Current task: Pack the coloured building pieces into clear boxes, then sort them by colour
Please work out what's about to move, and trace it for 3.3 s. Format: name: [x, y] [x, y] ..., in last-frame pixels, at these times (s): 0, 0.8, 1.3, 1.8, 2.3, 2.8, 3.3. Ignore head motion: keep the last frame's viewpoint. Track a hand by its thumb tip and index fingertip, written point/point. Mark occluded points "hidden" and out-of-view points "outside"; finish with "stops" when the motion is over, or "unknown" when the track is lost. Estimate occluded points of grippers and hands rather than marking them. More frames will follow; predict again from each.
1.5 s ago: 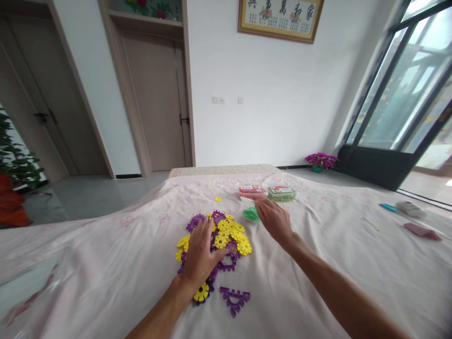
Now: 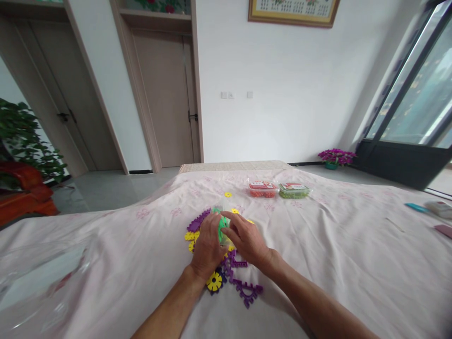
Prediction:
clear box of green pieces: [221, 228] [223, 227] [223, 226] [216, 225] [222, 222] [207, 224] [212, 228]
clear lid of the green-piece box: [227, 227] [231, 226] [233, 223] [252, 209] [256, 205] [246, 207] [234, 222]
left hand: [228, 239]/[222, 217] [227, 235]/[221, 215] [224, 235]/[221, 215] [216, 235]/[208, 212] [210, 233]/[231, 222] [209, 238]/[193, 213] [200, 225]/[195, 219]
right hand: [225, 229]/[221, 215] [233, 230]/[230, 223] [236, 229]/[233, 225] [255, 216]/[249, 209] [261, 216]/[256, 205] [263, 209]/[260, 195] [245, 212]/[243, 205]

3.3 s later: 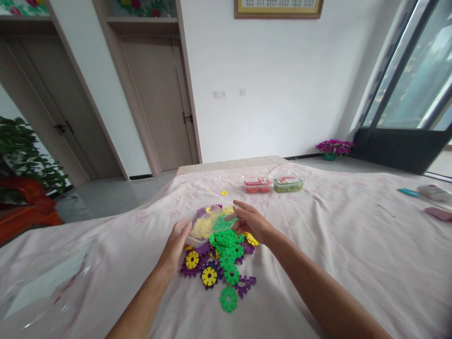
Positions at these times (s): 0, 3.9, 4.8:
clear box of green pieces: [205, 226] [6, 283] [14, 282]
clear lid of the green-piece box: [225, 219] [85, 212] [37, 252]
left hand: [192, 224]/[189, 219] outside outside
right hand: [234, 209]/[234, 202] [110, 225]/[130, 207] [65, 248]/[91, 218]

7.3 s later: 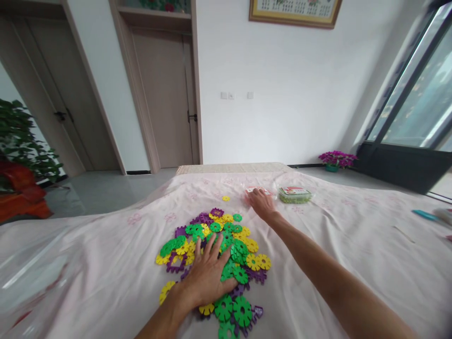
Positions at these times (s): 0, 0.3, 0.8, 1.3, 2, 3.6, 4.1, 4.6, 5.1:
clear box of orange pieces: [258, 198] [226, 216] [219, 237] [217, 236] [213, 226] hidden [131, 226] [131, 226] [128, 228]
labelled clear lid of the orange-piece box: [259, 192] [232, 209] [225, 226] [229, 234] [249, 216] hidden [176, 224] [155, 216] [143, 229]
pile of coloured building pieces: [214, 258] [215, 265] [215, 265] [215, 265] [215, 265] [216, 263] [214, 266] stops
left hand: [235, 281]/[235, 247] [230, 251]/[210, 218] [220, 246]/[212, 220] [218, 248]/[215, 226] [200, 234]/[222, 226] unknown
right hand: [250, 197]/[250, 198] [234, 217]/[232, 216] [221, 243]/[225, 243] [231, 234]/[235, 243] [264, 218]/[262, 226] [242, 231]/[240, 220] [219, 267]/[211, 252] [230, 248]/[226, 256] [244, 226]/[237, 233]

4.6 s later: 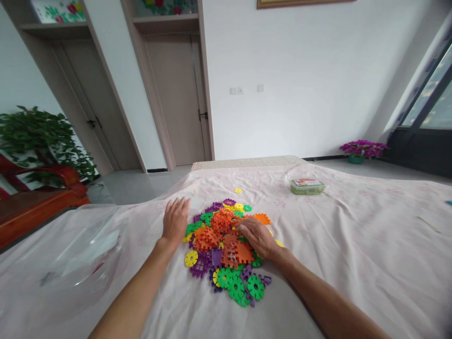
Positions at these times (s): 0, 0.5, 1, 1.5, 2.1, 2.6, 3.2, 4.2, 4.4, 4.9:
labelled clear lid of the orange-piece box: [179, 203] [170, 214] hidden hidden hidden hidden hidden hidden hidden hidden
clear box of lime pieces: [307, 188] [307, 188] [307, 188] [307, 188] [307, 187] [286, 187] [236, 211] [242, 215] [242, 215] [241, 219]
labelled clear lid of the lime-piece box: [307, 182] [307, 182] [307, 182] [307, 182] [307, 182] [286, 181] [238, 203] [246, 208] [246, 208] [248, 211]
pile of coloured building pieces: [227, 246] [227, 246] [233, 244] [234, 235] [235, 236] [233, 236] [233, 243] stops
left hand: [184, 211]/[190, 201] [172, 222]/[169, 214] [210, 243]/[209, 219] [240, 225]/[237, 210] [243, 249]/[243, 227] [234, 232]/[232, 218] [242, 226]/[225, 203] [246, 230]/[240, 210] stops
right hand: [242, 227]/[239, 235] [254, 211]/[248, 218] [244, 228]/[241, 216] [251, 218]/[249, 214] [300, 190]/[298, 185] [286, 187]/[286, 188] [246, 228]/[242, 225] [243, 225]/[250, 228] [244, 224]/[250, 230] [249, 222]/[254, 230]

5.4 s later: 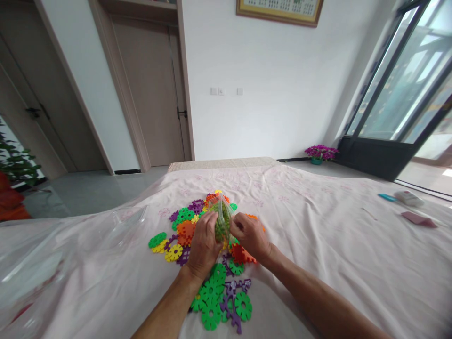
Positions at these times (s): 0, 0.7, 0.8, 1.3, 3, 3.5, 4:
clear box of lime pieces: [220, 223] [211, 213] [206, 212] [203, 206] [108, 236] [123, 213] [123, 213]
labelled clear lid of the lime-piece box: [228, 214] [243, 199] [249, 197] [226, 207] [129, 218] hidden hidden
left hand: [222, 233]/[218, 213] [203, 229]/[214, 220] [200, 226]/[208, 216] [209, 225]/[184, 204] [121, 242]/[95, 245] [190, 231]/[182, 223] [192, 232]/[186, 223]
right hand: [234, 222]/[239, 230] [255, 207]/[256, 214] [260, 200]/[261, 210] [252, 195]/[246, 204] [256, 206]/[251, 207] [249, 217]/[245, 218] [251, 217]/[245, 216]

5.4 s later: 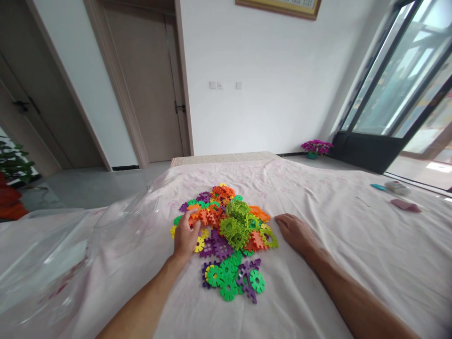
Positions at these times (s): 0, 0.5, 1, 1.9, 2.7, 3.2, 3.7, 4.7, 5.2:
left hand: [197, 221]/[197, 211] [188, 223]/[186, 205] [190, 226]/[185, 206] [192, 227]/[196, 212] [214, 234]/[215, 215] [197, 212]/[193, 203] [212, 209]/[207, 194] [218, 214]/[214, 197] [216, 252]/[211, 215]
right hand: [280, 221]/[274, 220] [280, 221]/[274, 219] [277, 221]/[271, 221] [278, 221]/[272, 221] [217, 250]/[209, 220] [232, 198]/[233, 188] [215, 204]/[212, 197] [226, 218]/[225, 195] [243, 268]/[229, 225]

